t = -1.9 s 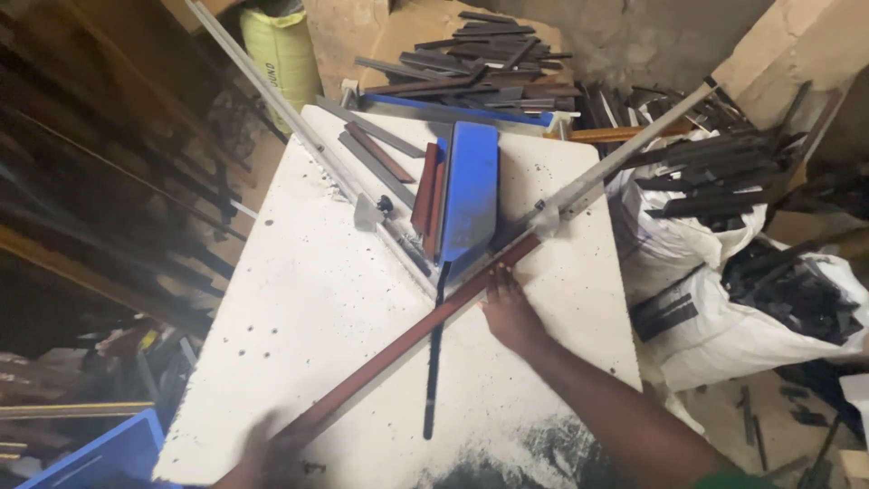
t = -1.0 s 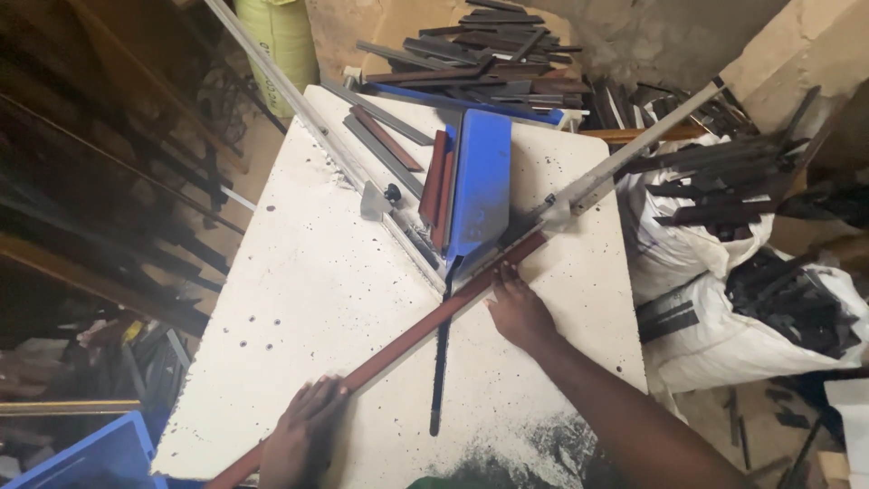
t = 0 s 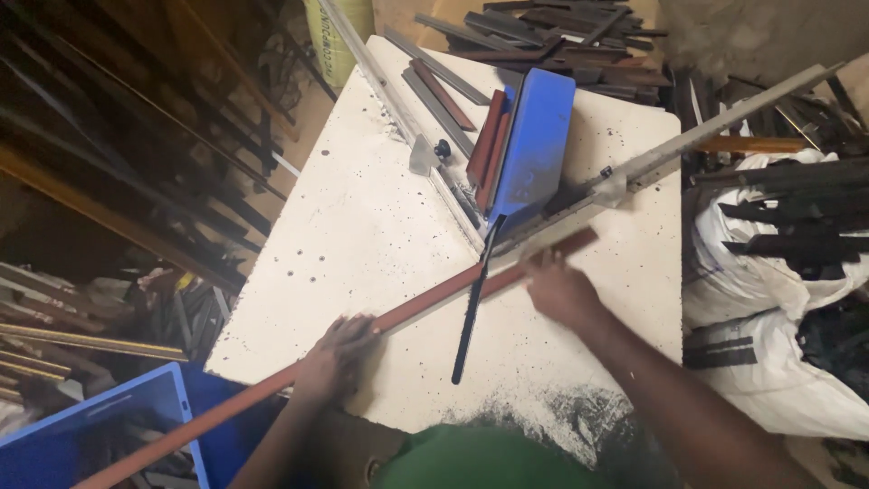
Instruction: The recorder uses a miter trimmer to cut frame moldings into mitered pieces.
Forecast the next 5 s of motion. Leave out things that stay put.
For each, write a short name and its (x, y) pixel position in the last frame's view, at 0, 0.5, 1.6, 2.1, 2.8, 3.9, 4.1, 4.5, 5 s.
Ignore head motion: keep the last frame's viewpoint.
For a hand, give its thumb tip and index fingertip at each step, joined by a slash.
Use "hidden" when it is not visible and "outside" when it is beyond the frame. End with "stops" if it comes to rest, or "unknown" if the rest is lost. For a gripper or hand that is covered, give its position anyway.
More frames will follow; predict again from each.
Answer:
long red-brown molding strip: (292, 376) (395, 353) (382, 325) (302, 380) (416, 312) (371, 328) (307, 374) (394, 354) (415, 317)
short red-brown molding piece: (540, 264) (588, 376) stops
short red-brown molding piece: hidden hidden hidden (546, 288) (570, 342) stops
short red-brown molding piece: hidden hidden hidden hidden hidden hidden (535, 299) (557, 346) (557, 346)
left hand: (353, 362)/(378, 326) (459, 333)/(474, 321) (370, 345)/(381, 333) (365, 347)/(372, 333) (362, 359)/(374, 341) (356, 349)/(363, 340) (356, 352)/(361, 344) (454, 332)/(462, 322) (350, 372)/(361, 346)
right hand: (528, 283)/(529, 254) (497, 327)/(507, 291) (523, 260)/(544, 250) (522, 309)/(534, 276) (515, 279)/(539, 248) (518, 263)/(540, 250) (520, 315)/(527, 284) (486, 329)/(509, 290) (524, 280)/(547, 247)

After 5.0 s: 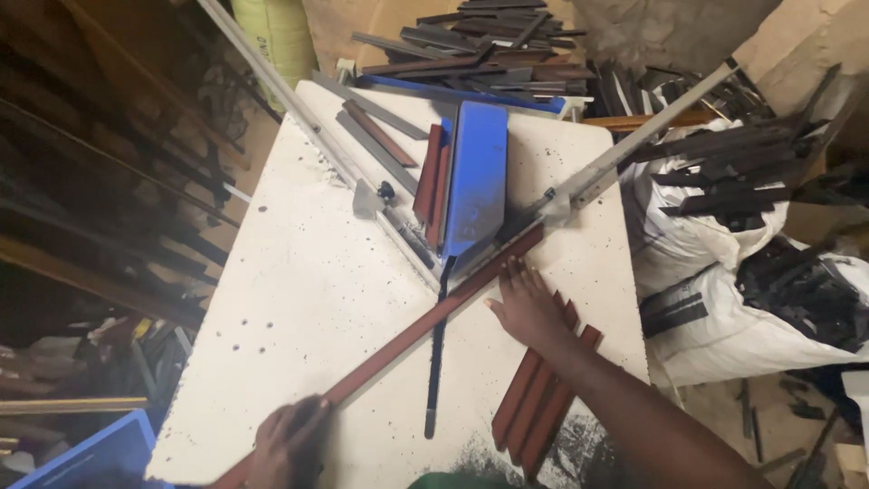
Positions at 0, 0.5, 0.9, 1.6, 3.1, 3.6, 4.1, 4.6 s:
long red-brown molding strip: (380, 360) (334, 388) (327, 390) (287, 435) (381, 359) (377, 357) (317, 392) (275, 449)
short red-brown molding piece: hidden hidden hidden (512, 287) (522, 384) stops
left hand: (316, 432)/(326, 402) (306, 423)/(321, 395) (314, 418)/(327, 391) (324, 424)/(331, 403) (332, 405)/(341, 392) (328, 403)/(339, 387) (333, 392)/(338, 380) (339, 409)/(345, 396)
right hand: (489, 301)/(508, 264) (478, 289)/(502, 265) (477, 295)/(499, 262) (474, 337)/(485, 310) (490, 301)/(506, 270) (486, 297)/(514, 258) (471, 288)/(505, 248) (489, 375)/(502, 334)

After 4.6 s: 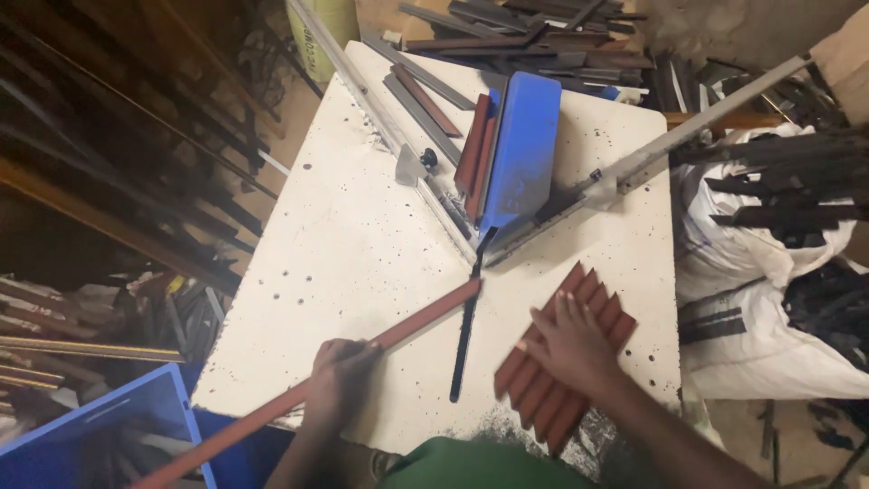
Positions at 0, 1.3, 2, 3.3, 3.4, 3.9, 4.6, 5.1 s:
long red-brown molding strip: (312, 386) (366, 349) (294, 397) (411, 320) (415, 312) (378, 337) (288, 395) (382, 369)
short red-brown molding piece: (538, 330) (556, 378) stops
short red-brown molding piece: hidden hidden (533, 249) (548, 353) stops
short red-brown molding piece: hidden hidden hidden hidden hidden hidden (512, 286) (534, 347)
left hand: (373, 357)/(380, 346) (363, 363)/(372, 345) (361, 367)/(372, 347) (407, 339)/(419, 324) (370, 356)/(385, 335) (349, 370)/(359, 346) (350, 362)/(352, 358) (445, 338)/(447, 331)
right hand: (521, 342)/(535, 305) (506, 271)/(542, 235) (511, 289)/(524, 249) (507, 284)/(534, 250) (523, 269)/(550, 236) (509, 270)/(550, 233) (496, 308)/(509, 257) (471, 342)/(497, 300)

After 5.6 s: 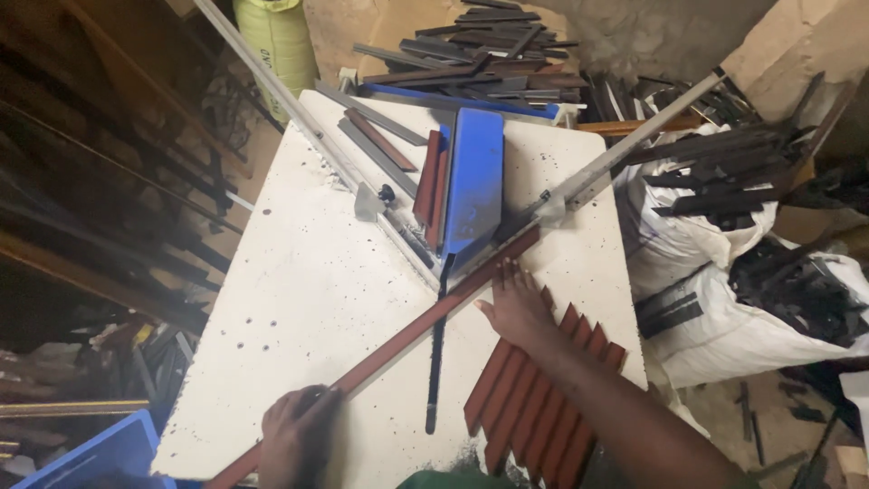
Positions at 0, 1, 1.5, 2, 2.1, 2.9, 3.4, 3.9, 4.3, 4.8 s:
long red-brown molding strip: (377, 361) (253, 455) (273, 434) (315, 425) (325, 425) (372, 372) (363, 371) (330, 381) (258, 449) (369, 396)
short red-brown molding piece: hidden (489, 274) (488, 298) (503, 369) (494, 376) stops
short red-brown molding piece: hidden hidden hidden hidden hidden hidden hidden hidden (475, 307) (491, 365)
left hand: (333, 405)/(340, 390) (324, 408)/(333, 392) (320, 401)/(334, 387) (345, 407)/(351, 390) (351, 419)/(356, 406) (300, 433)/(303, 444) (324, 418)/(322, 407) (317, 388)/(311, 408) (318, 398)/(307, 423) (413, 363)/(420, 354)
right hand: (479, 301)/(501, 264) (471, 306)/(495, 263) (472, 305)/(482, 283) (455, 365)/(471, 334) (439, 383)/(453, 346) (481, 299)/(487, 275) (485, 290)/(495, 269) (472, 281)/(497, 260) (465, 324)/(474, 278) (451, 358)/(467, 316)

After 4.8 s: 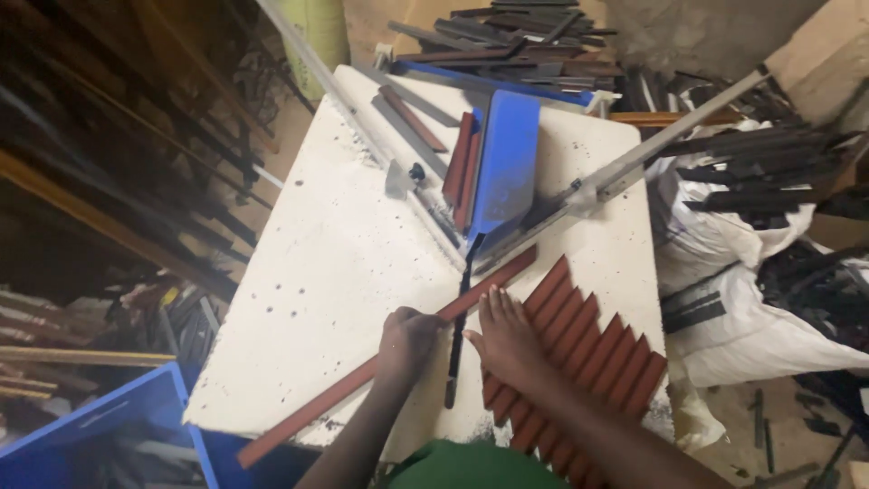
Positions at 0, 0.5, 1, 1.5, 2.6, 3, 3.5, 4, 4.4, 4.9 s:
long red-brown molding strip: (387, 360) (432, 304) (427, 306) (378, 343) (507, 253) (498, 255) (509, 259) (497, 271) (406, 257) (428, 251)
short red-brown molding piece: hidden hidden hidden (508, 275) (507, 309) stops
left hand: (432, 330)/(439, 323) (365, 362)/(373, 346) (370, 350)/(370, 342) (368, 345)/(367, 347) (315, 348)/(315, 327) (300, 349)/(299, 333) (306, 346)/(304, 331) (321, 360)/(321, 338) (435, 279)/(414, 250) (417, 255)/(429, 229)
right hand: (467, 331)/(486, 292) (502, 280)/(522, 247) (500, 262)/(526, 246) (493, 290)/(506, 252) (504, 271)/(522, 245) (494, 266)/(524, 250) (505, 263)/(522, 252) (549, 261)/(549, 253) (455, 302)/(465, 273) (625, 351)/(635, 322)

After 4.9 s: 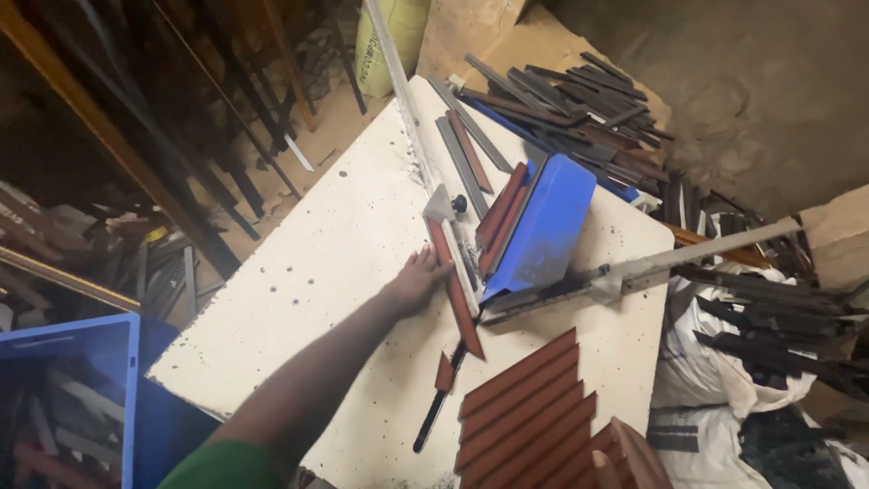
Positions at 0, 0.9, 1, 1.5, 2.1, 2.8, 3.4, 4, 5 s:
long red-brown molding strip: (455, 288) (456, 287) (446, 302) (328, 329) (300, 322) stops
short red-brown molding piece: (519, 390) (519, 390) (519, 390) (519, 390) (519, 390) (519, 390) (528, 365) (448, 299) (448, 265)
short red-brown molding piece: (520, 368) (520, 368) (521, 375) (468, 327) (448, 291) (452, 270) (340, 331) (313, 323) (313, 323)
left hand: (430, 282)/(451, 261) (454, 288)/(449, 235) (460, 299)/(448, 240) (390, 333)/(390, 302) (436, 285)/(447, 259) (457, 291)/(449, 232) (373, 337)/(373, 303) (449, 306)/(446, 276) (451, 276)/(443, 227)
right hand: (604, 450)/(622, 425) (580, 367)/(574, 342) (579, 342)/(561, 317) (520, 363)/(522, 349) (594, 439)/(597, 422) (601, 426)/(603, 410) (581, 369)/(570, 344) (557, 386)/(567, 368) (573, 411)/(573, 394)

